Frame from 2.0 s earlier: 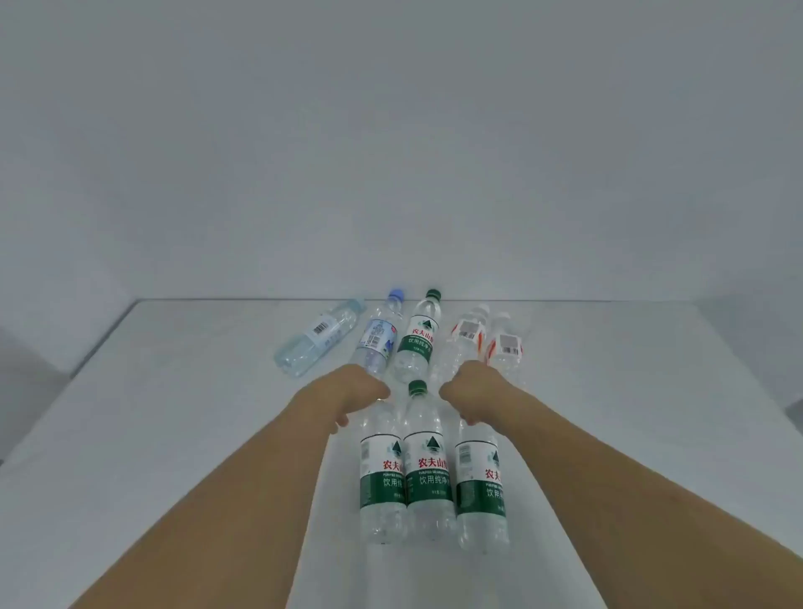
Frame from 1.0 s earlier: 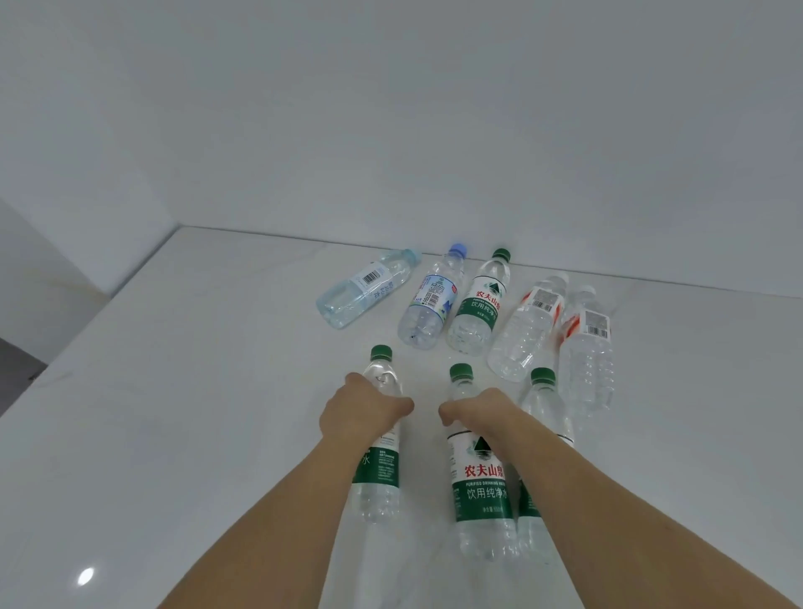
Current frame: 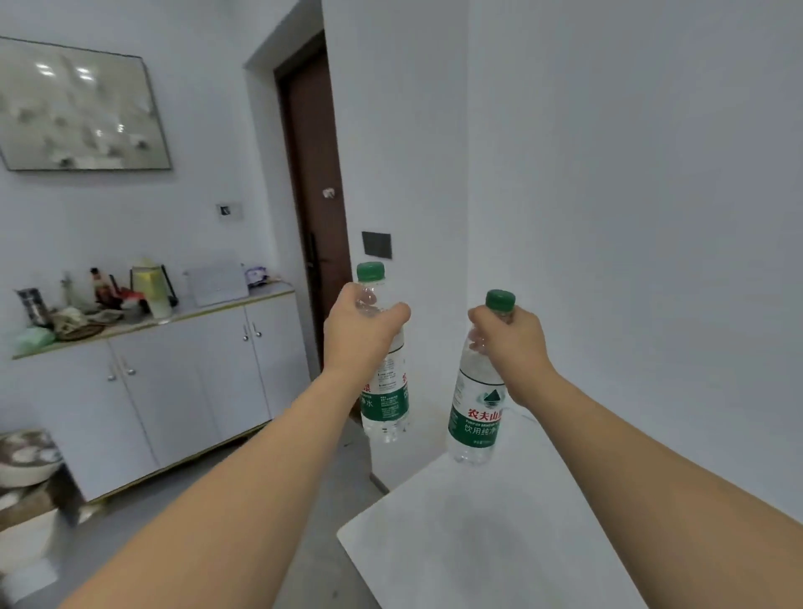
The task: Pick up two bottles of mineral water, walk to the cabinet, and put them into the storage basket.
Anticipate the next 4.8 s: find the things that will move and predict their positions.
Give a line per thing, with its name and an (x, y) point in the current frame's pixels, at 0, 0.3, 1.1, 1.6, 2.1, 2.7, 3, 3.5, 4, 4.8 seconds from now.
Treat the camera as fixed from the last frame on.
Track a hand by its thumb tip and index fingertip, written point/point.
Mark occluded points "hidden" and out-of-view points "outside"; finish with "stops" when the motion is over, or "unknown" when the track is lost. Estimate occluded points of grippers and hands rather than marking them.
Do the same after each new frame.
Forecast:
green-label water bottle: (381, 358) (203, 361) (195, 291) (187, 258) (169, 246) (195, 230) (197, 233) (192, 227) (198, 230) (195, 258)
green-label water bottle: (481, 383) (317, 363) (267, 287) (240, 265) (216, 253) (235, 237) (232, 239) (220, 232) (219, 238) (209, 262)
left hand: (402, 310)/(383, 302) (236, 292)/(222, 294) (210, 245)/(210, 254) (196, 229)/(193, 236) (180, 226)/(174, 232) (198, 216)/(196, 221) (198, 220)/(196, 224) (193, 217)/(192, 221) (197, 222)/(195, 225) (199, 262)/(195, 260)
right hand: (472, 314)/(472, 324) (302, 293)/(308, 311) (257, 244)/(259, 252) (235, 235)/(236, 240) (210, 229)/(212, 234) (227, 219)/(229, 223) (225, 222)/(227, 226) (217, 217)/(218, 221) (213, 224)/(215, 225) (203, 259)/(209, 258)

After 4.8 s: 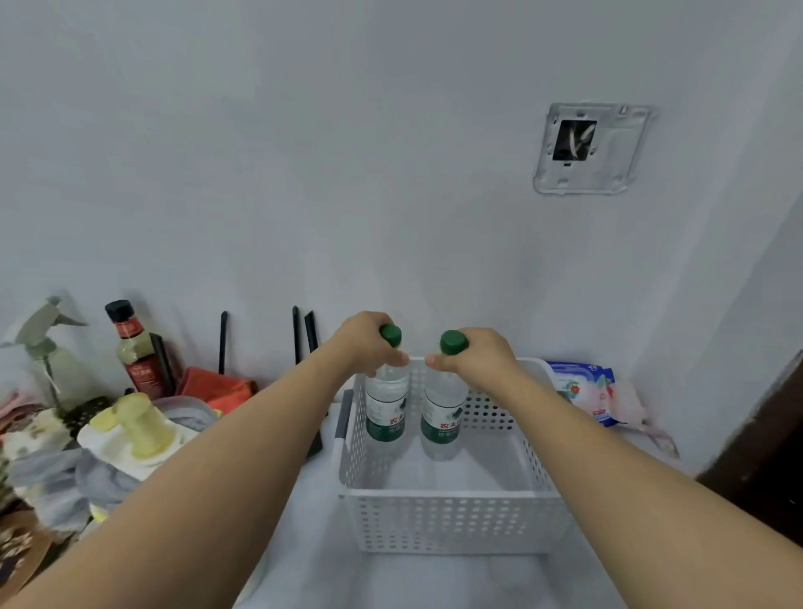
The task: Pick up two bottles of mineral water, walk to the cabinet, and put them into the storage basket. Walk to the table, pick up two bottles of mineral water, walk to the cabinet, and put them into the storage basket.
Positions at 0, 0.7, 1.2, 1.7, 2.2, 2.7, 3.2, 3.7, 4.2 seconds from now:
green-label water bottle: (386, 393) (383, 401) (393, 423) (393, 423) hidden hidden hidden hidden hidden
green-label water bottle: (444, 399) (423, 407) (430, 408) (430, 408) hidden hidden hidden hidden hidden
left hand: (406, 360)/(393, 345) (394, 367)/(389, 349) (489, 294)/(482, 263) outside unknown
right hand: (423, 358)/(448, 359) (407, 374)/(424, 366) (580, 344)/(606, 307) outside unknown

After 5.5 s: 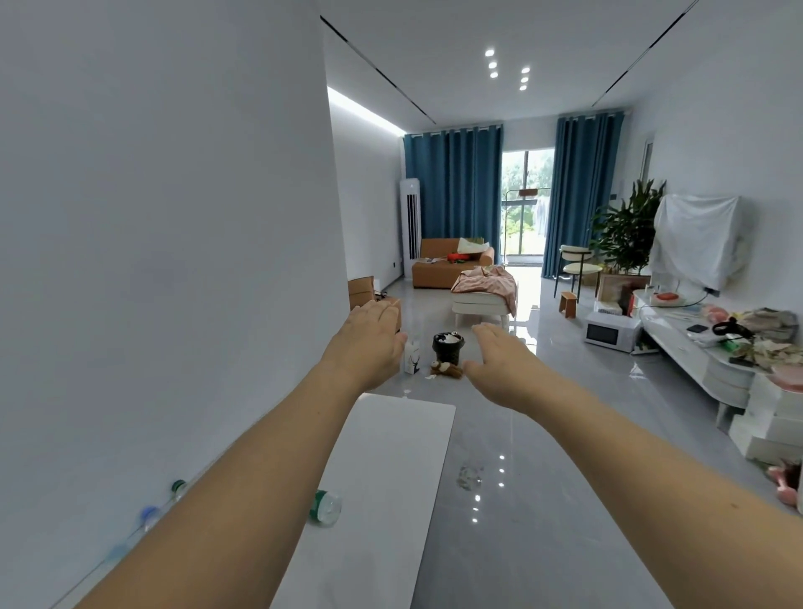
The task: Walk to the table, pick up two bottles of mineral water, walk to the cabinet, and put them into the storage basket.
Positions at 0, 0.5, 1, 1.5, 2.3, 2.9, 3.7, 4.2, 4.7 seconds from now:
green-label water bottle: (317, 506) (317, 506) (317, 506) (317, 506) (317, 506) (309, 515) (299, 468) (290, 407) (241, 447)
red-label white-cap water bottle: hidden hidden hidden (244, 461) (244, 461) (239, 484) (243, 474) (235, 426) (188, 533)
left hand: (402, 329)/(395, 302) (398, 295)/(390, 282) (381, 272)/(370, 261) (262, 304)/(242, 296) (210, 429)/(194, 439) (241, 462)/(229, 471) (234, 451)/(230, 461) (210, 403)/(207, 417) (100, 502)/(72, 559)
right hand: (469, 358)/(474, 338) (442, 305)/(444, 297) (415, 281)/(414, 279) (305, 308)/(297, 295) (271, 408)/(268, 408) (277, 502)/(289, 491) (271, 455)/(276, 450) (259, 391)/(267, 396) (172, 445)/(177, 457)

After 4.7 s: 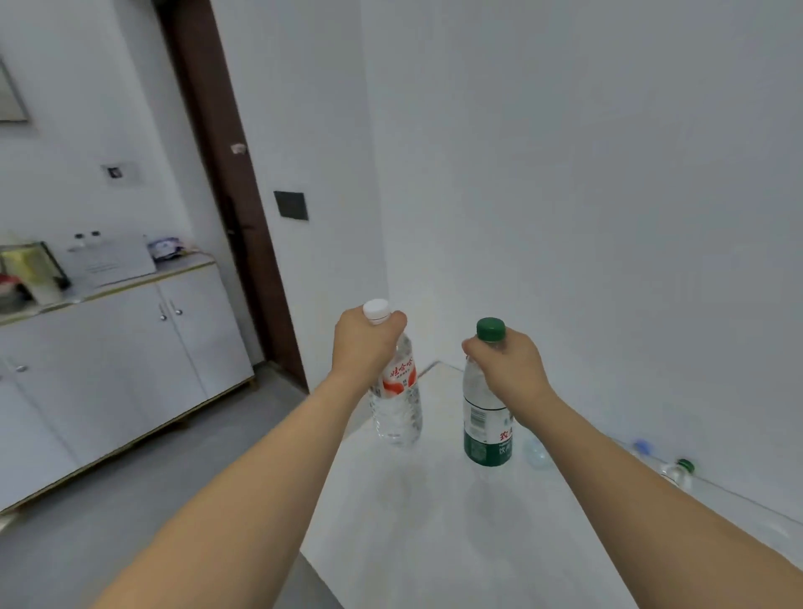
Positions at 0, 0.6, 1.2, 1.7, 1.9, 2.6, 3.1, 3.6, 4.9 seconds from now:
green-label water bottle: (488, 402) (166, 419) (145, 341) (135, 292) (112, 283) (73, 248) (89, 219) (91, 210) (117, 204)
red-label white-cap water bottle: (393, 377) (29, 454) (60, 356) (61, 293) (46, 286) (25, 255) (48, 223) (52, 208) (94, 201)
left hand: (396, 319)/(388, 331) (34, 374)/(29, 394) (66, 302)/(66, 312) (66, 254)/(63, 265) (52, 251)/(50, 259) (36, 234)/(29, 235) (49, 202)/(50, 209) (53, 192)/(56, 197) (102, 193)/(99, 196)
right hand: (470, 345)/(479, 360) (142, 357)/(158, 369) (134, 294)/(144, 307) (127, 261)/(136, 268) (107, 255)/(116, 262) (76, 228)/(79, 232) (89, 203)/(91, 208) (93, 197)/(96, 202) (114, 194)/(117, 197)

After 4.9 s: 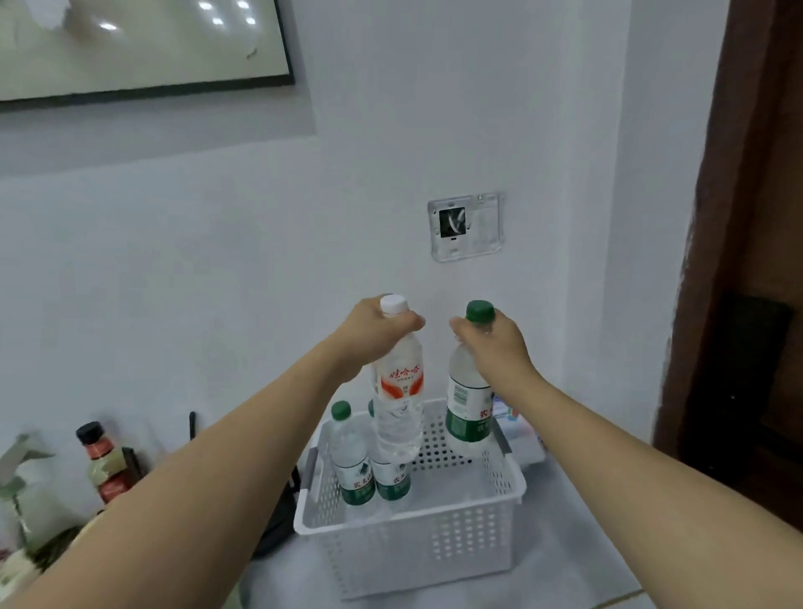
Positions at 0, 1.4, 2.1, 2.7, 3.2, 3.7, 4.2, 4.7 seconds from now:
green-label water bottle: (470, 383) (459, 426) (446, 437) (446, 437) hidden hidden hidden hidden
red-label white-cap water bottle: (399, 382) (424, 440) (406, 448) (406, 448) hidden hidden hidden hidden
left hand: (423, 317)/(411, 325) (441, 426)/(423, 403) (458, 347)/(449, 331) (797, 420)/(762, 386) unknown
right hand: (454, 317)/(459, 326) (443, 397)/(447, 387) (515, 366)/(533, 340) outside unknown

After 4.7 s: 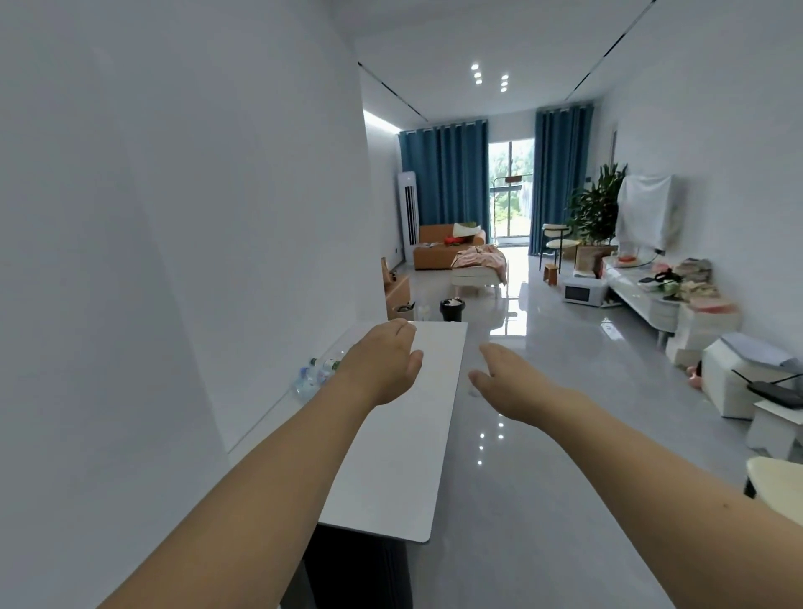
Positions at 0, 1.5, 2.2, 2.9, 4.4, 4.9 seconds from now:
left hand: (419, 346)/(411, 325) (499, 246)/(494, 245) (482, 234)/(478, 235) (445, 232)/(439, 230) (322, 315)/(309, 319) (315, 382)/(300, 387)
right hand: (475, 368)/(484, 356) (534, 254)/(537, 250) (508, 237)/(510, 235) (470, 232)/(469, 234) (346, 303)/(340, 305) (314, 367)/(312, 366)

